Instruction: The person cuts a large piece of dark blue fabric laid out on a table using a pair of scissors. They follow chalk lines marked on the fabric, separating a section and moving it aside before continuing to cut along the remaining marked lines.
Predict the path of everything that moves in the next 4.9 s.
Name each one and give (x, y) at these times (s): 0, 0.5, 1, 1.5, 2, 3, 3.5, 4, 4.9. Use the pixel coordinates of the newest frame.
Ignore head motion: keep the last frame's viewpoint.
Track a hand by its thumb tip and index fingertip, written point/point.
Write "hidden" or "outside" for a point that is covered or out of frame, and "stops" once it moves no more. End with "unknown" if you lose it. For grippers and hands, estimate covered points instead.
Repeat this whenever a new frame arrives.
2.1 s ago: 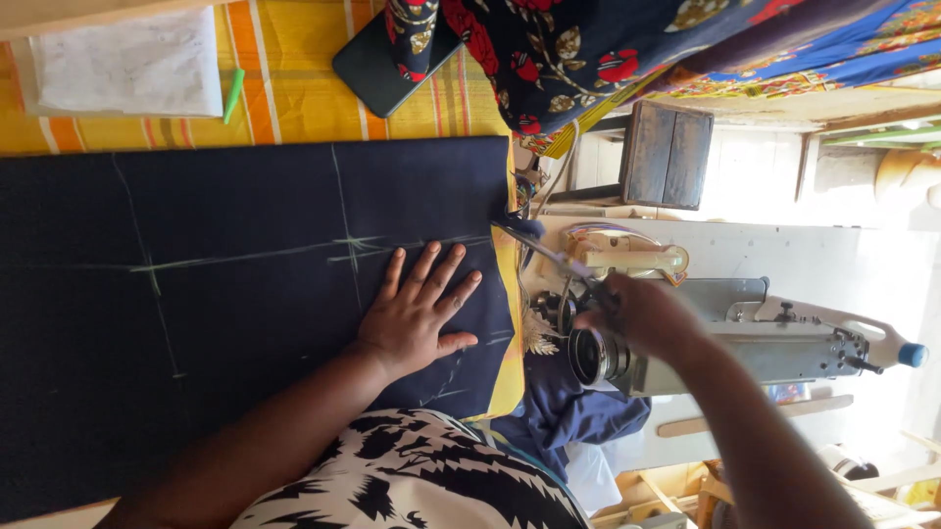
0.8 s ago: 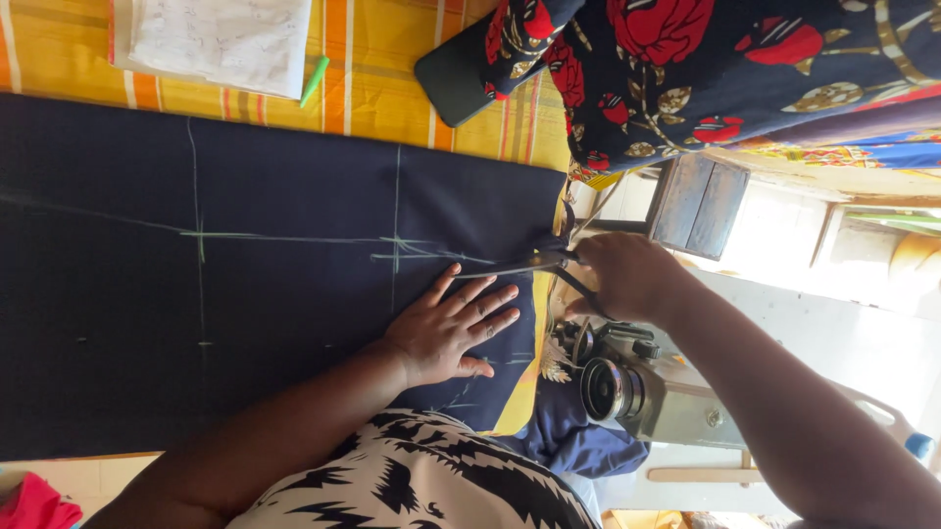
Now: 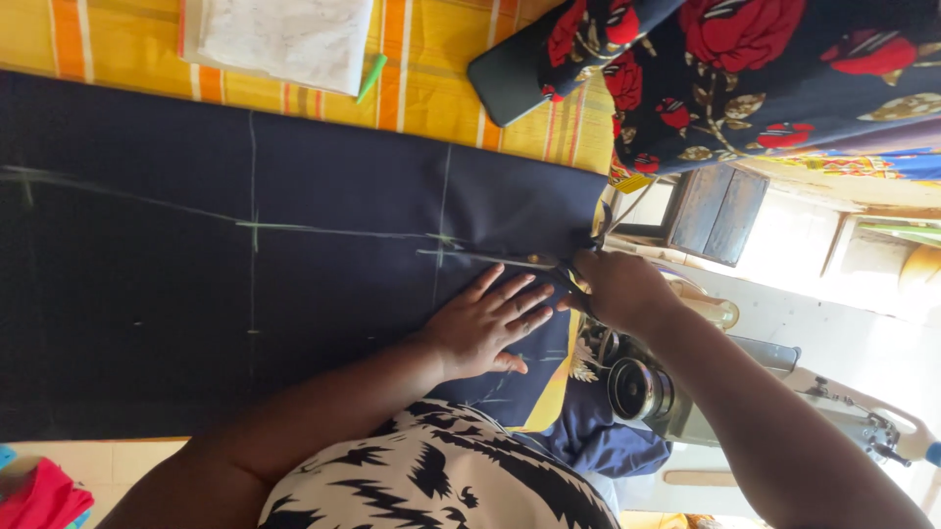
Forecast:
black-handled metal scissors: (538, 263) (503, 289) (482, 298) (536, 250) (493, 236) (454, 239) (417, 237) (378, 239) (353, 235)
left hand: (529, 374)/(549, 313) (430, 291)/(433, 264) (435, 295)/(437, 259) (436, 298)/(439, 262) (445, 312)/(449, 273) (445, 311)/(445, 270) (445, 316)/(442, 277) (446, 321)/(443, 283) (435, 350)/(441, 315)
right hand: (561, 302)/(586, 281) (499, 345)/(532, 323) (485, 358)/(486, 353) (550, 300)/(573, 270) (525, 280)/(543, 234) (483, 273)/(507, 247) (440, 282)/(466, 248) (408, 288)/(428, 248) (383, 279)/(399, 254)

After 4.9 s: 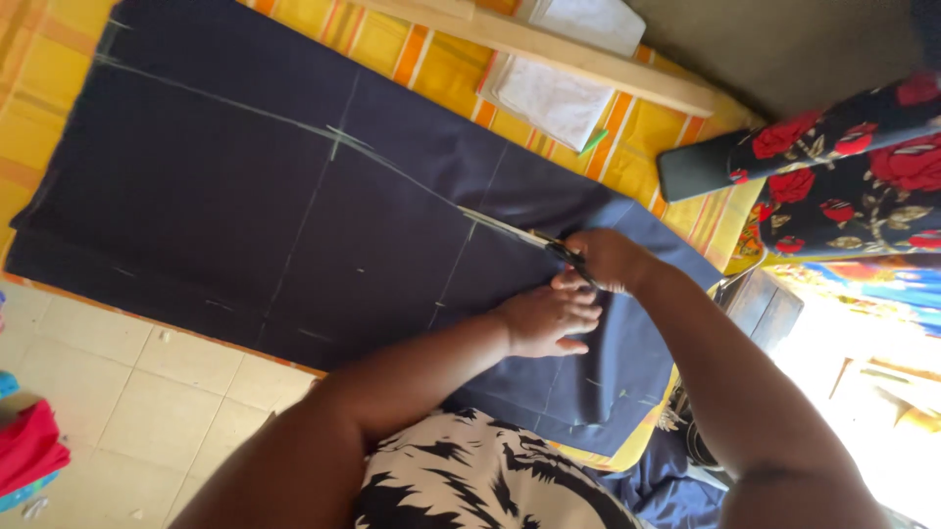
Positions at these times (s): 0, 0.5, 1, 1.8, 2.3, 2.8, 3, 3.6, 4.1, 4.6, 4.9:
black-handled metal scissors: (541, 240) (508, 240) (503, 239) (464, 211) (443, 195) (434, 184) (414, 173) (386, 152) (370, 144) (362, 138) (339, 126)
left hand: (586, 348)/(597, 320) (433, 274)/(440, 243) (433, 288)/(448, 248) (428, 287)/(442, 246) (428, 288)/(443, 245) (426, 286)/(441, 244) (425, 287)/(440, 244) (423, 287)/(439, 243) (424, 286)/(439, 241) (423, 284)/(435, 243) (279, 164)/(265, 144)
right hand: (560, 278)/(570, 264) (510, 297)/(540, 272) (507, 290)/(529, 272) (460, 261)/(488, 246) (437, 247)/(470, 232) (445, 229)/(466, 216) (419, 219)/(446, 202) (394, 196)/(423, 181) (382, 188)/(409, 174) (377, 177)/(408, 161) (355, 174)/(390, 156)

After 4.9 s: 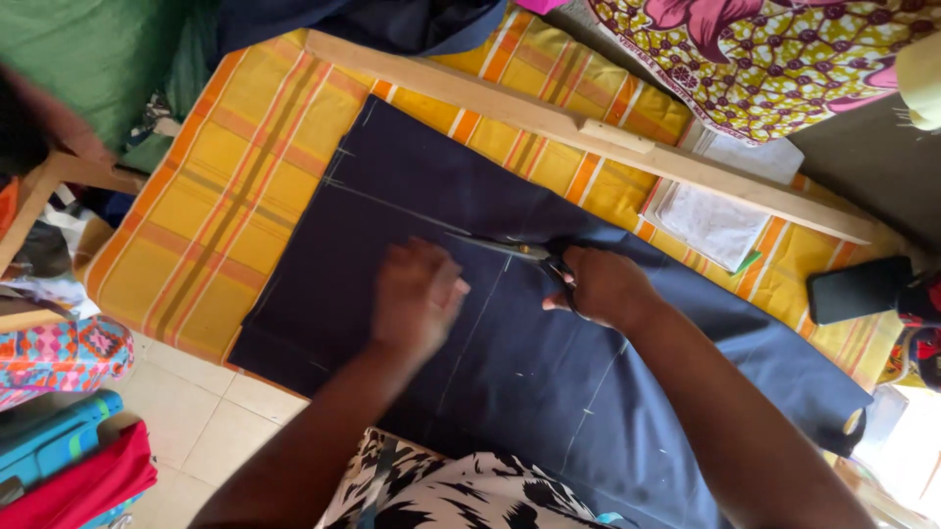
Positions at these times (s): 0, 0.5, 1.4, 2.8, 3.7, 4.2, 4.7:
black-handled metal scissors: (526, 251) (508, 244) (482, 234) (440, 217) (419, 239) (444, 285) (471, 360)
chalk-marked dark blue fabric: (518, 323) (518, 323) (518, 323) (518, 323) (535, 325) (539, 348) (581, 397)
left hand: (473, 285)/(461, 265) (463, 289)/(451, 243) (463, 283)/(448, 238) (378, 240)/(372, 235) (343, 215)/(335, 213) (350, 272)/(345, 238) (402, 381)/(412, 303)
right hand: (541, 298)/(570, 280) (519, 293)/(548, 273) (495, 278)/(523, 262) (454, 259)/(479, 241) (423, 314)/(456, 257) (445, 350)/(489, 324) (443, 462)/(513, 408)

